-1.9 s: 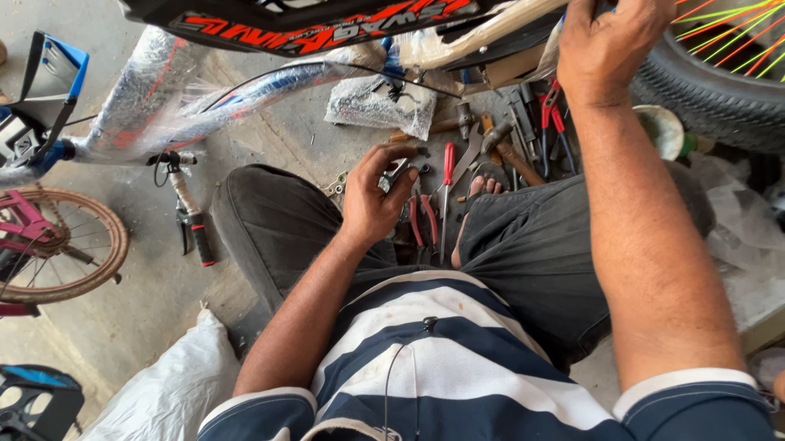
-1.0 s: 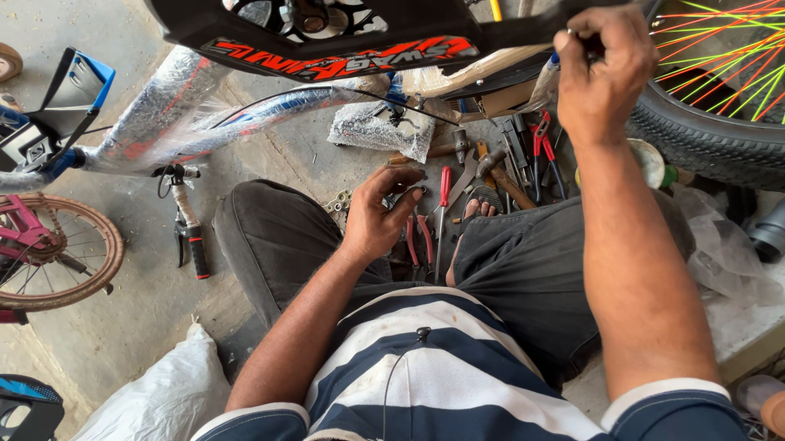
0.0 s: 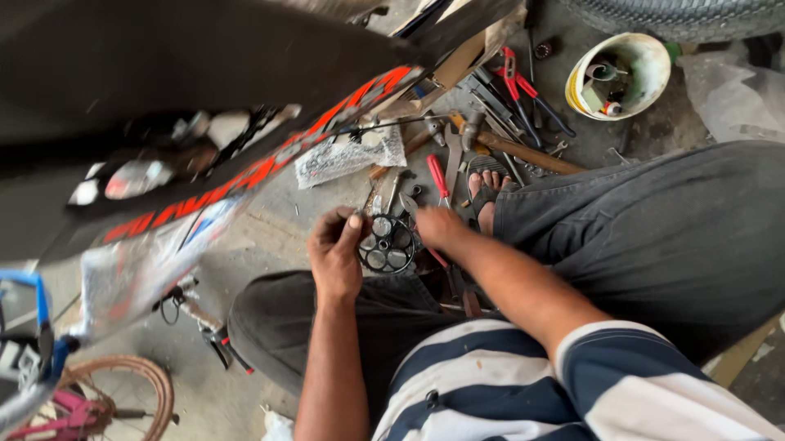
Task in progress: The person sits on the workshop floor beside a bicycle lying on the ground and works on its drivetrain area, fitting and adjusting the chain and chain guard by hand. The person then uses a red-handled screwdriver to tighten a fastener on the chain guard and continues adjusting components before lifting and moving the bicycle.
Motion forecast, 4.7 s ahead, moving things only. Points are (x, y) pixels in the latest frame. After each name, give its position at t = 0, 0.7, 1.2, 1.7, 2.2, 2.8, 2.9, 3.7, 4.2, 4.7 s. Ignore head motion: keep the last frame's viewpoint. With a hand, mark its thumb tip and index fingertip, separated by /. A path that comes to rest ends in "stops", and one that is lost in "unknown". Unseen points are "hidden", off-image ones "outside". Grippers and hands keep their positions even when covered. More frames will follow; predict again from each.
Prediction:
red-handled pliers: (424, 230) (452, 200) (444, 216) (442, 219) (448, 222) (453, 227) (453, 227) (438, 223) (424, 225) (429, 225)
small metal clamp: (359, 213) (380, 199) (383, 196) (386, 190) (390, 195) (398, 201) (400, 198) (376, 203) (372, 183) (378, 187)
left hand: (355, 218)/(355, 214) (375, 203)/(379, 198) (377, 203)/(381, 198) (383, 200)/(385, 193) (388, 205)/(384, 208) (396, 214)/(392, 215) (396, 210)/(393, 208) (372, 207)/(372, 197) (365, 194)/(369, 186) (374, 194)/(376, 185)
right hand: (418, 223)/(422, 220) (451, 224)/(449, 211) (452, 252)/(450, 233) (450, 251)/(448, 227) (461, 257)/(457, 239) (482, 253)/(459, 224) (478, 252)/(458, 223) (444, 241)/(440, 223) (434, 245)/(436, 222) (443, 244)/(443, 220)

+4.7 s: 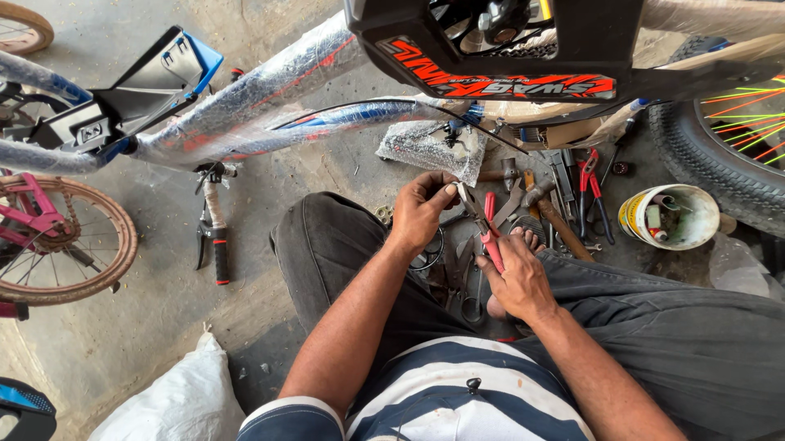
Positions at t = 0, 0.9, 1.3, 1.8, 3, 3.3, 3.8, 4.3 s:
red-handled pliers: (487, 234) (485, 234) (486, 233) (488, 238) (465, 269) stops
small metal clamp: (457, 184) (460, 183) (456, 183) (457, 192) (476, 193) hidden hidden hidden
black chain guard with orange lettering: (515, 55) (515, 55) (515, 55) (515, 55) (515, 55) (515, 55) (515, 7) (498, 9)
left hand: (452, 187)/(456, 181) (454, 188)/(453, 182) (451, 188)/(451, 181) (466, 195)/(452, 188) (472, 199)/(472, 190) (532, 180)/(535, 166) (620, 100)/(649, 51) (613, 108)/(640, 63)
right hand: (480, 260)/(490, 241) (476, 257)/(493, 220) (480, 254)/(500, 211) (482, 251)/(494, 232) (489, 213)/(490, 197) (560, 182)/(560, 158) (690, 98)/(701, 85) (678, 82)/(698, 69)

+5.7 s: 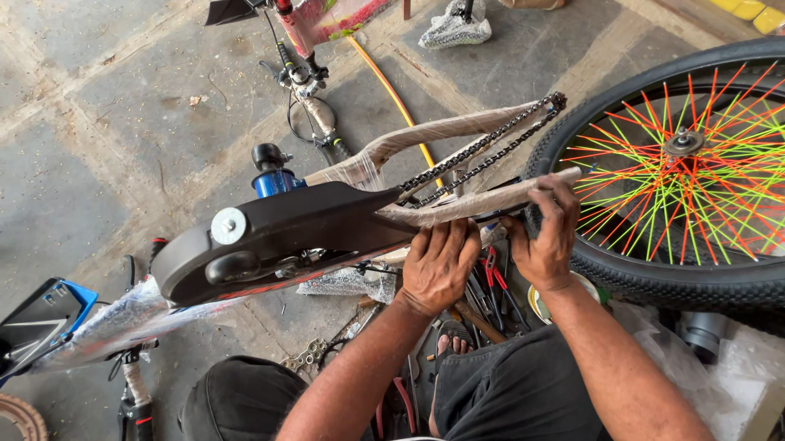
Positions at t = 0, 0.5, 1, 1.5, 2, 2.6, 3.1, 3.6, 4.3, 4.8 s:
black chain guard with orange lettering: (300, 236) (303, 240) (298, 237) (300, 236) (291, 229) (367, 218) (267, 235) (288, 234) (277, 240) (267, 239)
plastic-wrapped blue bicycle frame: (251, 288) (235, 293) (221, 290) (215, 284) (302, 227) (289, 234) (190, 301) (194, 294) (188, 308) (186, 307)
left hand: (467, 251)/(473, 222) (499, 206)/(496, 193) (485, 219)/(482, 186) (486, 210)/(480, 184) (440, 191)/(447, 159) (442, 193)/(448, 163) (466, 212)/(472, 181) (480, 210)/(478, 190) (489, 211)/(489, 191) (485, 206)/(488, 187)
right hand: (506, 212)/(535, 186) (503, 214)/(529, 177) (491, 211)/(523, 176) (484, 213)/(532, 177) (573, 315)/(579, 308) outside (568, 396)/(572, 394) (497, 213)/(498, 210) (485, 222)/(492, 207) (485, 220)/(488, 203)

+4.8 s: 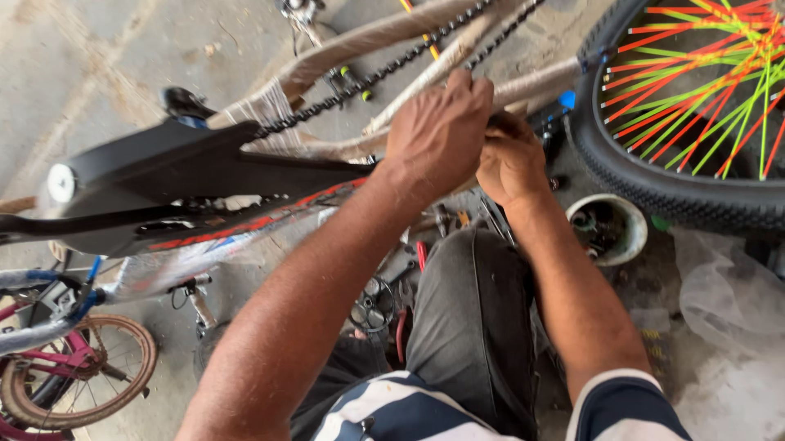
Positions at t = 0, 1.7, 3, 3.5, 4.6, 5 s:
black chain guard with orange lettering: (190, 190) (224, 167) (310, 141) (319, 136) (267, 169) (257, 175)
plastic-wrapped blue bicycle frame: (208, 251) (196, 252) (234, 223) (230, 224) (219, 239) (216, 242)
right hand: (485, 143)/(486, 122) (484, 187)/(487, 169) (520, 104)/(525, 106) (524, 120)/(536, 109) (502, 141)/(500, 119) (489, 135)/(503, 109)

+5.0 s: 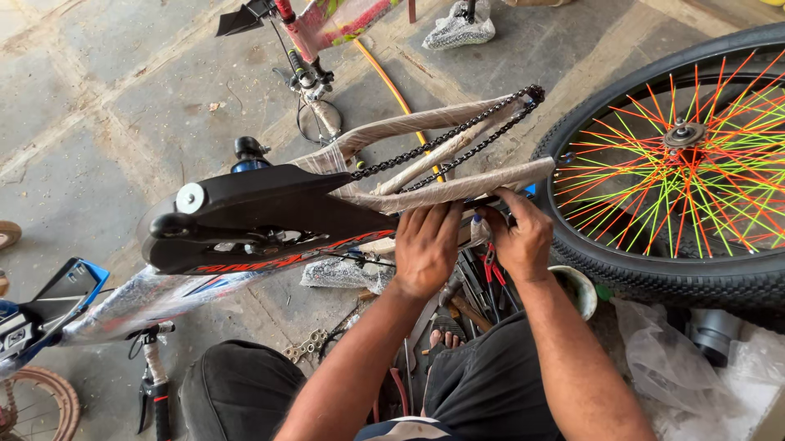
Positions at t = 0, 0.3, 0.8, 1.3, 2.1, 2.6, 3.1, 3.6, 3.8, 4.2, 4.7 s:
black chain guard with orange lettering: (282, 218) (277, 216) (281, 212) (283, 209) (280, 215) (273, 220) (270, 232) (265, 232) (265, 230) (267, 223) (254, 233)
left hand: (453, 227)/(459, 198) (470, 217)/(457, 175) (453, 201)/(453, 175) (452, 203)/(455, 169) (447, 228)/(450, 197) (436, 235)/(436, 201) (437, 234)/(441, 200) (454, 237)/(477, 241) (452, 215)/(475, 215) (447, 246)/(457, 230) (409, 214)/(424, 213)
right hand: (483, 206)/(495, 187) (479, 206)/(501, 191) (483, 207)/(485, 201) (479, 204)/(486, 200) (475, 205)/(504, 184) (475, 208)/(500, 192) (477, 207)/(504, 191) (477, 210)/(497, 214) (474, 211)/(487, 218) (474, 206)/(511, 159) (472, 209)/(502, 168)

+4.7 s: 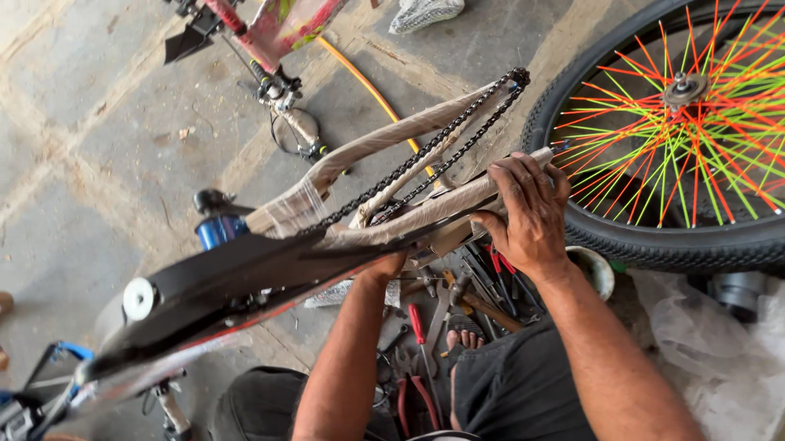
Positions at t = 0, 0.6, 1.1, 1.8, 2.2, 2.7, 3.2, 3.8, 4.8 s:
plastic-wrapped blue bicycle frame: (215, 325) (224, 310) (221, 310) (219, 311) (221, 314) (221, 313) (220, 313) (220, 313) (212, 330)
black bicycle chain: (417, 157) (391, 200) (390, 200) (385, 205) (382, 207) (381, 204) (369, 203) (323, 234) (334, 220)
left hand: (404, 220)/(419, 216) (451, 201)/(465, 202) (449, 210)/(460, 204) (451, 208)/(460, 201) (453, 206)/(461, 194) (454, 205)/(462, 195) (457, 211)/(468, 204) (455, 213)/(466, 206) (428, 267)/(434, 257)

